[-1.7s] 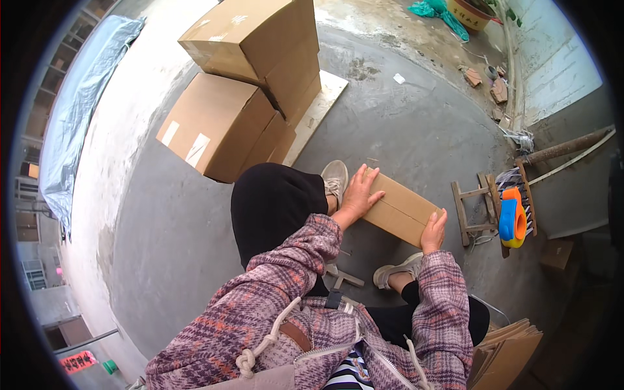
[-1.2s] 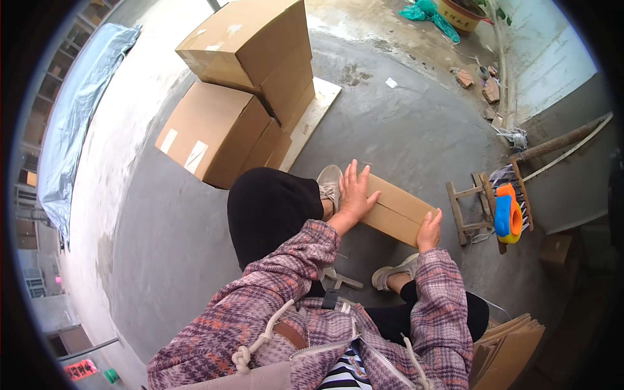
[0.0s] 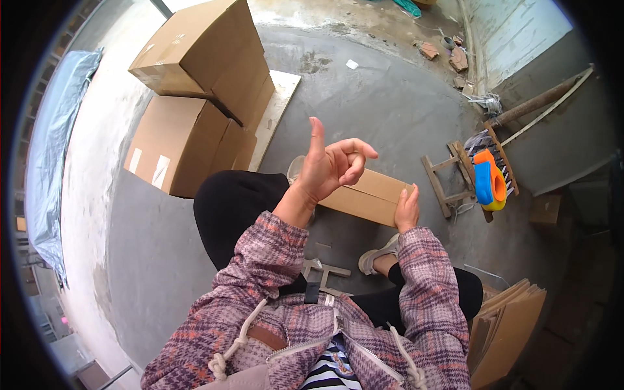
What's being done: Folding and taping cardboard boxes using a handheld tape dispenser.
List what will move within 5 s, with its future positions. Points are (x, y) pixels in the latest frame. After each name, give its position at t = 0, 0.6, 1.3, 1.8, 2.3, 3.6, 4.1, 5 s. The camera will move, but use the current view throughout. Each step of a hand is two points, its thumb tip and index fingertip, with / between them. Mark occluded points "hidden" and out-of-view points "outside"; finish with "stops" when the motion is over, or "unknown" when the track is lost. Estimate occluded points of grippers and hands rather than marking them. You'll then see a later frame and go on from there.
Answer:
left hand: (310, 118)/(366, 156) (307, 119)/(362, 131) (338, 169)/(314, 155) (340, 174)/(322, 158) (335, 172)/(315, 154) (322, 174)/(314, 178) (372, 160)/(359, 144) (357, 189)/(342, 174)
right hand: (404, 191)/(414, 185) (404, 191)/(414, 183) (403, 190)/(414, 183) (403, 191)/(411, 183) (400, 188)/(408, 181) (401, 186)/(412, 176) (369, 233)/(376, 234) (358, 213)/(385, 197)

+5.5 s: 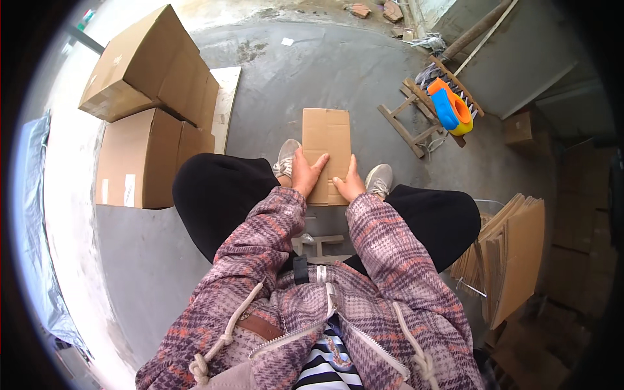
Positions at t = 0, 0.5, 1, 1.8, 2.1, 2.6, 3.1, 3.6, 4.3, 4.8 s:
blue and orange tape dispenser: (449, 107) (449, 107) (448, 105) (325, 108) (323, 113) (317, 113) (318, 113) (326, 116) (330, 116) (332, 119)
left hand: (327, 156)/(308, 147) (327, 158)/(295, 140) (330, 163)/(299, 143) (334, 162)/(305, 143) (332, 160)/(309, 143) (295, 113)/(303, 119) (299, 117)/(302, 126) (302, 124)/(306, 130) (305, 129)/(309, 133) (314, 136)/(312, 142)
right hand: (333, 178)/(356, 153) (352, 164)/(359, 155) (440, 115)/(458, 113) (338, 108)/(341, 110) (334, 119)/(339, 117) (330, 116)/(336, 117) (330, 116)/(338, 116) (336, 116)/(349, 120) (340, 119)/(353, 121) (342, 120)/(354, 119)

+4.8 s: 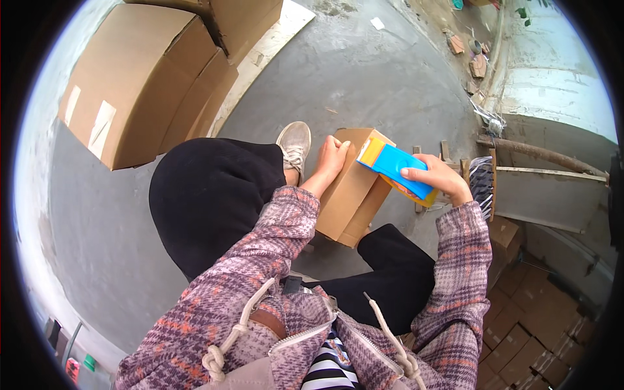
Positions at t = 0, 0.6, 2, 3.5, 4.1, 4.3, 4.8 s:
small oblong cardboard box: (355, 189) (351, 188) (361, 190) (375, 191) (373, 187) stops
blue and orange tape dispenser: (398, 169) (398, 167) (393, 163) (410, 187) (413, 201) (403, 193) (391, 182)
left hand: (346, 142)/(340, 145) (362, 174)/(357, 136) (361, 193)/(370, 177) (372, 190)/(382, 158) (367, 193)/(380, 157) (366, 193)/(380, 160) (367, 193)/(382, 167)
right hand: (403, 174)/(405, 168) (404, 170)/(405, 167) (393, 163)/(396, 164) (414, 190)/(410, 184) (418, 205)/(412, 203) (406, 194)/(404, 195) (381, 172)/(382, 172)

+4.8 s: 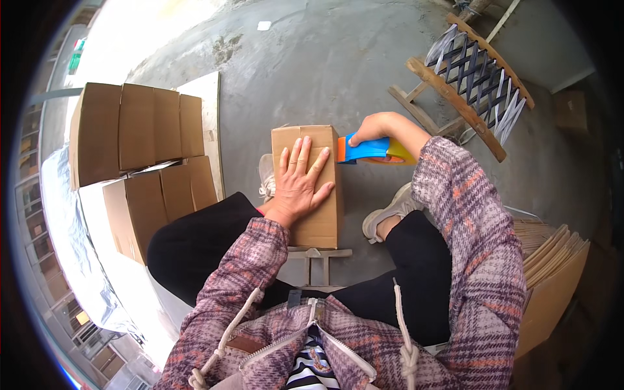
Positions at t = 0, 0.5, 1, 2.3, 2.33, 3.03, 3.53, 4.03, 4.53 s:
small oblong cardboard box: (306, 185) (303, 186) (313, 184) (315, 173) stops
blue and orange tape dispenser: (372, 149) (370, 105) (363, 110) (317, 244) (315, 242) (292, 229) (300, 227) (347, 219) (335, 221)
left hand: (328, 185)/(323, 151) (320, 174)/(306, 142) (295, 151)/(294, 146) (268, 213)/(286, 219) (271, 214)/(286, 219) (265, 203)/(275, 205) (246, 206)/(254, 209) (282, 197)/(289, 200) (284, 191)/(292, 193)
right hand: (346, 149)/(361, 145) (353, 112)/(377, 111) (343, 118)/(369, 116) (317, 261)/(337, 235) (315, 259)/(336, 234) (287, 239)/(316, 222) (294, 239)/(323, 220) (343, 227)/(369, 214) (331, 228)/(359, 214)

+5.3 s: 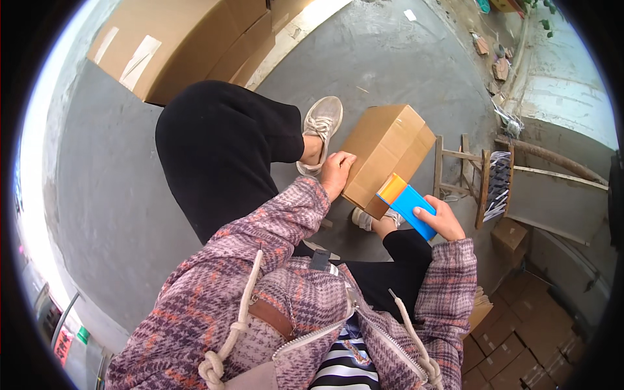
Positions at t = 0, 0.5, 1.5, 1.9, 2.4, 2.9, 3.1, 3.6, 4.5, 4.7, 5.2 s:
small oblong cardboard box: (385, 159) (386, 160) (398, 164) (396, 166) (394, 165) (393, 162) (396, 164) (395, 161) (392, 160) stops
blue and orange tape dispenser: (409, 206) (409, 206) (405, 204) (401, 200) (410, 208) (409, 208) (409, 208) (401, 208) (394, 200) (382, 190) (470, 194)
left hand: (353, 158)/(350, 159) (354, 167)/(349, 152) (372, 205)/(376, 161) (360, 212)/(370, 160) (360, 210)/(370, 158) (359, 209)/(376, 175) (361, 205)/(379, 180) (368, 200)/(385, 173) (367, 202)/(386, 185) (370, 203)/(389, 185) (371, 188)/(386, 163)
right hand: (416, 210)/(421, 213) (417, 211)/(421, 212) (410, 206)/(413, 202) (404, 202)/(407, 199) (415, 213)/(416, 206) (414, 211)/(417, 206) (414, 212)/(416, 206) (408, 214)/(404, 205) (395, 199)/(398, 196) (385, 190)/(386, 187) (487, 197)/(468, 200)

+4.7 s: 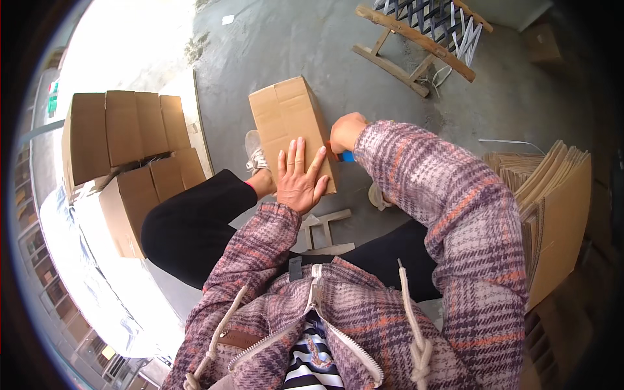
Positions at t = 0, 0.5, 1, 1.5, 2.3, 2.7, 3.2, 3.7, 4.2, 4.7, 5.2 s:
small oblong cardboard box: (292, 136) (296, 137) (301, 137) (316, 137) (324, 109) (330, 118) (327, 118) (312, 121) stops
blue and orange tape dispenser: (341, 152) (385, 68) (426, 25) (442, 29) (442, 29) (433, 24) (440, 27) (369, 135) (324, 148) (327, 121) (324, 118)
left hand: (326, 179)/(323, 149) (312, 169)/(294, 142) (301, 162)/(261, 148) (278, 154)/(303, 151) (260, 121)/(258, 137) (274, 133)/(263, 126) (273, 126)/(252, 118) (286, 127)/(306, 126) (272, 148)/(278, 150) (246, 141)/(252, 144) (256, 136)/(262, 139)
right hand: (337, 152)/(345, 144) (385, 50)/(395, 73) (400, 25)/(433, 9) (339, 122)/(329, 122) (366, 75)/(367, 82) (432, 12)/(462, 13) (430, 30)/(447, 31) (365, 167)/(381, 133) (314, 167)/(339, 142) (309, 134)/(336, 112) (299, 127)/(334, 108)

